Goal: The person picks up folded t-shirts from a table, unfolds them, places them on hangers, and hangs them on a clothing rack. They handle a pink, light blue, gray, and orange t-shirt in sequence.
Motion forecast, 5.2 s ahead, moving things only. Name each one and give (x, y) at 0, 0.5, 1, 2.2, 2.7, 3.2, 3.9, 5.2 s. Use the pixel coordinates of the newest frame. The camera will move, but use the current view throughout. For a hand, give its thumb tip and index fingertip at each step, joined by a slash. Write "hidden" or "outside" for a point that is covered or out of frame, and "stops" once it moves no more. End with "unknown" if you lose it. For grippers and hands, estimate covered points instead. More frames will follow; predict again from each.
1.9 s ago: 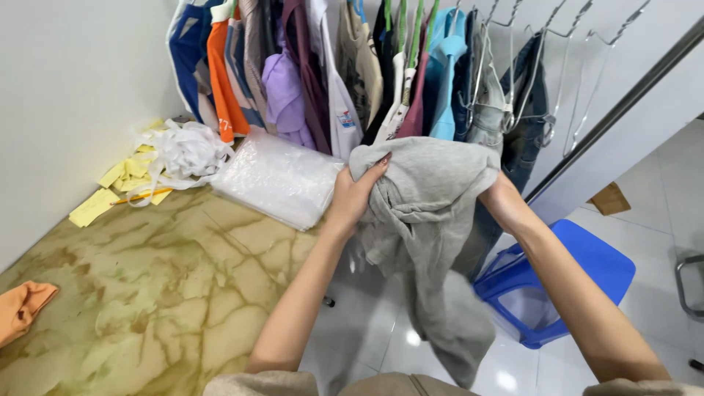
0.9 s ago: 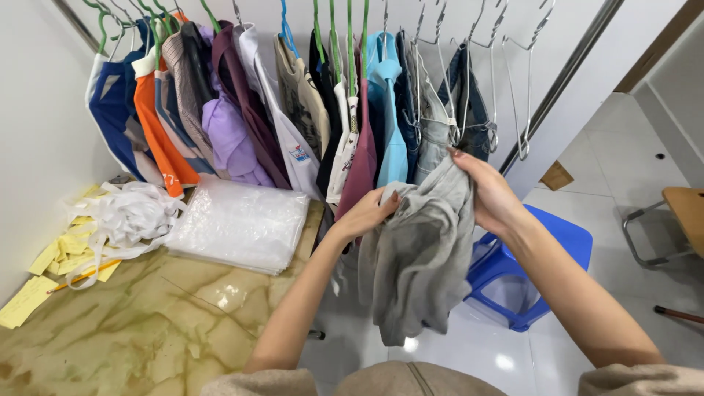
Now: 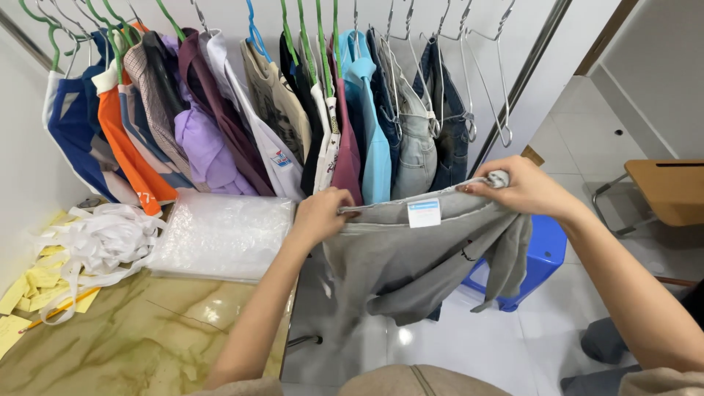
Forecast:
gray t-shirt: (416, 255) (421, 247) (414, 229) (500, 187) (454, 206) (387, 214) (402, 193) (401, 233)
silver-white metal hanger: (491, 72) (491, 72) (491, 72) (535, 29) (599, 71) (523, 150) (464, 123) (424, 135)
left hand: (352, 215)/(350, 210) (345, 162)/(339, 156) (365, 134)/(369, 132) (484, 90)/(486, 89) (422, 93)/(419, 97) (363, 106)/(357, 118) (434, 85)/(418, 82) (299, 151)/(277, 165)
right hand: (461, 191)/(465, 189) (484, 197)/(486, 194) (492, 224)/(492, 218) (568, 101)/(551, 82) (653, 170)/(644, 164) (639, 216)/(631, 221) (572, 210)/(565, 203) (537, 177)/(547, 170)

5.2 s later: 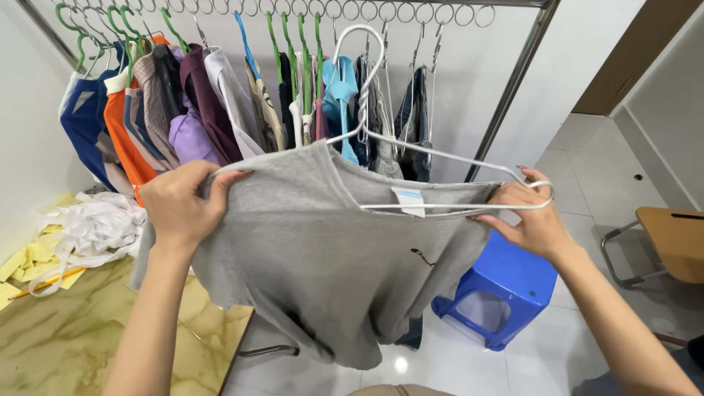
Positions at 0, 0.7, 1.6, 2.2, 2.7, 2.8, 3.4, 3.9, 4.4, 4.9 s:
gray t-shirt: (330, 253) (383, 262) (412, 277) (516, 319) (611, 390) (603, 382) (475, 203) (454, 172) (453, 214) (453, 214)
silver-white metal hanger: (363, 165) (406, 195) (475, 215) (576, 251) (618, 273) (596, 254) (507, 99) (463, 82) (455, 82) (455, 82)
left hand: (239, 168)/(220, 178) (299, 199)/(270, 213) (326, 194)/(308, 192) (443, 192)/(436, 197) (464, 169)/(465, 152) (449, 159)/(450, 146) (434, 163)/(423, 135) (438, 167)/(426, 143) (389, 193)/(391, 186) (140, 328)/(140, 316)
right hand: (477, 216)/(487, 210) (480, 199)/(494, 199) (578, 249)/(578, 261) (678, 347)/(657, 353) (699, 376)/(665, 342) (667, 351)/(633, 314) (513, 168)/(507, 162) (472, 136)/(467, 128) (458, 145)/(445, 133) (285, 238)/(270, 237)

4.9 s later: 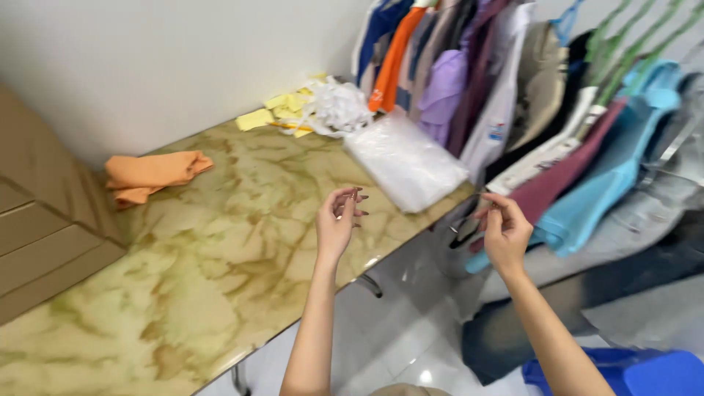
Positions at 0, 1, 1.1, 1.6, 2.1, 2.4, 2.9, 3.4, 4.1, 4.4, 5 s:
orange printed t-shirt: (154, 174) (154, 174) (153, 173) (179, 184) (291, 207) (330, 210) (528, 243) (614, 307) (635, 287) (611, 292) (608, 278)
left hand: (353, 198)/(355, 190) (164, 229)/(164, 222) (162, 228)/(164, 221) (168, 212)/(153, 202) (253, 187)/(257, 166) (341, 142)/(371, 162) (494, 183)/(463, 197) (626, 223)/(607, 235) (654, 211)/(625, 246) (574, 226)/(556, 224) (565, 167)/(555, 161)
right hand: (493, 207)/(483, 197) (186, 186)/(177, 175) (183, 191)/(177, 169) (212, 160)/(210, 157) (335, 136)/(330, 129) (371, 217)/(386, 141) (566, 193)/(548, 189) (612, 264)/(635, 243) (651, 234)/(647, 251) (674, 238)/(655, 236) (658, 277)/(657, 296)

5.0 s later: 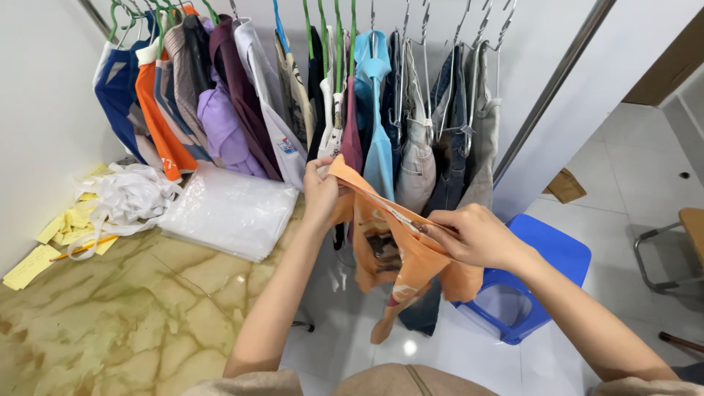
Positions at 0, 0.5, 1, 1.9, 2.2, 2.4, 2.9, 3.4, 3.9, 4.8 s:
orange printed t-shirt: (401, 247) (390, 233) (377, 193) (380, 201) (372, 208) (367, 212) (379, 202) (391, 192) (381, 200) (393, 237)
thin gray wire hanger: (449, 79) (449, 79) (456, 74) (537, 140) (510, 174) (503, 173) (446, 161) (492, 119) (502, 95) (430, 182)
left hand: (338, 163)/(331, 159) (347, 151)/(350, 146) (390, 113)/(393, 109) (369, 93)/(378, 92) (368, 103)/(372, 104) (360, 110)/(362, 110) (431, 124)/(438, 127) (363, 87)/(339, 100) (371, 91)/(350, 106) (329, 170)/(317, 174)
right hand: (429, 225)/(438, 240) (448, 193)/(439, 200) (442, 112)/(446, 103) (604, 203)/(561, 179) (598, 236)/(551, 212) (593, 229)/(549, 206) (498, 214)/(470, 210) (613, 199)/(625, 169) (442, 209)/(447, 185) (492, 197)/(505, 182)

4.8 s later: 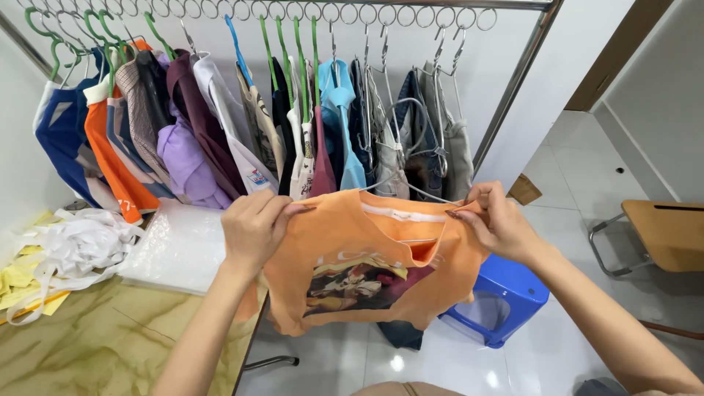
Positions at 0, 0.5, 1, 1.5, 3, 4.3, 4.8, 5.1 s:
orange printed t-shirt: (368, 262) (404, 274) (410, 276) (444, 288) (422, 186) (418, 173) (391, 261) (391, 261)
thin gray wire hanger: (398, 204) (437, 197) (480, 207) (484, 215) (414, 96) (394, 95) stops
left hand: (299, 201)/(288, 206) (255, 192)/(259, 175) (306, 182)/(300, 203) (377, 192)/(375, 205) (384, 169)/(372, 146) (414, 179)/(404, 153) (344, 226)/(346, 213) (255, 315)/(249, 320)
right hand: (457, 212)/(467, 197) (526, 204)/(515, 204) (520, 213)/(504, 213) (547, 267)/(514, 236) (426, 128)/(417, 120) (423, 171)/(426, 123) (435, 196)/(418, 181) (365, 239)/(344, 232)

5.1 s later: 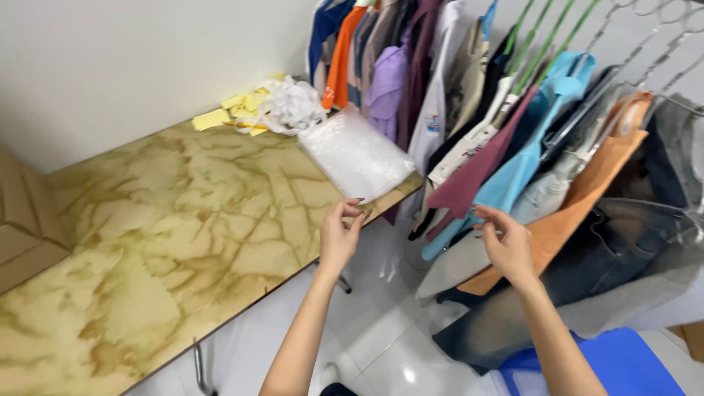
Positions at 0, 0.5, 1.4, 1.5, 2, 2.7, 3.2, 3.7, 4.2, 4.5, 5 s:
left hand: (364, 216)/(358, 215) (218, 265)/(208, 263) (219, 273)/(198, 262) (221, 271)/(202, 259) (221, 268)/(205, 252) (224, 271)/(211, 256) stops
right hand: (490, 225)/(476, 206) (333, 206)/(322, 197) (304, 226)/(298, 207) stops

